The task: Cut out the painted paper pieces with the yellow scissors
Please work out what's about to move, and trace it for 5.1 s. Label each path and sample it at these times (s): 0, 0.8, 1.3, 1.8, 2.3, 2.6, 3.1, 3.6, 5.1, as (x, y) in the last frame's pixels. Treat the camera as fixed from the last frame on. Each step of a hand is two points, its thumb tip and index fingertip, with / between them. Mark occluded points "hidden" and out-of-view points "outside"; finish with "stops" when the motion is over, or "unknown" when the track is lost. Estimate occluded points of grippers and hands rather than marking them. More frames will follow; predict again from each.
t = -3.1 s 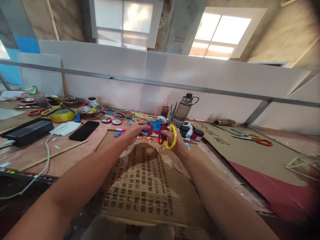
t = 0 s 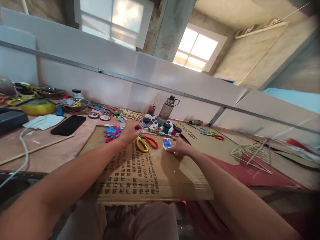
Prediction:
yellow and red handled scissors: (145, 141) (145, 141) (145, 141) (145, 141) (145, 141) (143, 142) (146, 139) (148, 126) (148, 133)
white paper with blue and red painted shape: (167, 143) (168, 145) (168, 146) (165, 141) (145, 132) (136, 124) (131, 118) hidden (134, 120)
left hand: (140, 130)/(142, 131) (141, 135)/(143, 136) (142, 136)/(144, 137) (147, 132)/(146, 132) (150, 133)/(146, 133) (140, 123)/(136, 122) (132, 115)/(130, 116) unknown
right hand: (166, 150)/(170, 139) (164, 142)/(168, 135) (165, 144)/(166, 137) (167, 136)/(165, 127) (150, 125)/(150, 115) (144, 138)/(146, 134) (145, 142)/(147, 132) (143, 126)/(144, 121) (139, 130)/(143, 136)

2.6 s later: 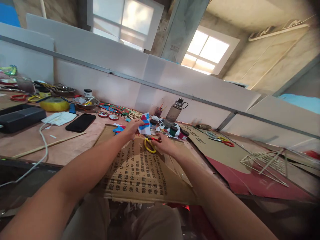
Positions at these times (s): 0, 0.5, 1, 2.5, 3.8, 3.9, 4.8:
yellow and red handled scissors: (150, 143) (154, 140) (158, 127) (158, 134) stops
white paper with blue and red painted shape: (145, 124) (140, 118) hidden (143, 121) stops
left hand: (149, 124)/(145, 123) (141, 116)/(139, 116) unknown
right hand: (151, 139)/(153, 135) (152, 143)/(154, 133) (151, 126)/(152, 122) (148, 131)/(151, 137) (148, 130)/(151, 136) unknown

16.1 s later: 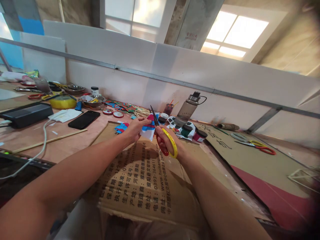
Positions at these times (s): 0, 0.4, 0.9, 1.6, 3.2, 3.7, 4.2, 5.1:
white paper with blue and red painted shape: (149, 125) (148, 124) (148, 125) (148, 125) (147, 124) (150, 116) (146, 111) (144, 115)
left hand: (154, 121)/(150, 121) (155, 121)/(150, 120) (155, 121)/(149, 121) (156, 123)/(150, 120) (153, 120)/(149, 118) (152, 118)/(150, 117) (151, 114)/(145, 116) (150, 115)/(147, 115)

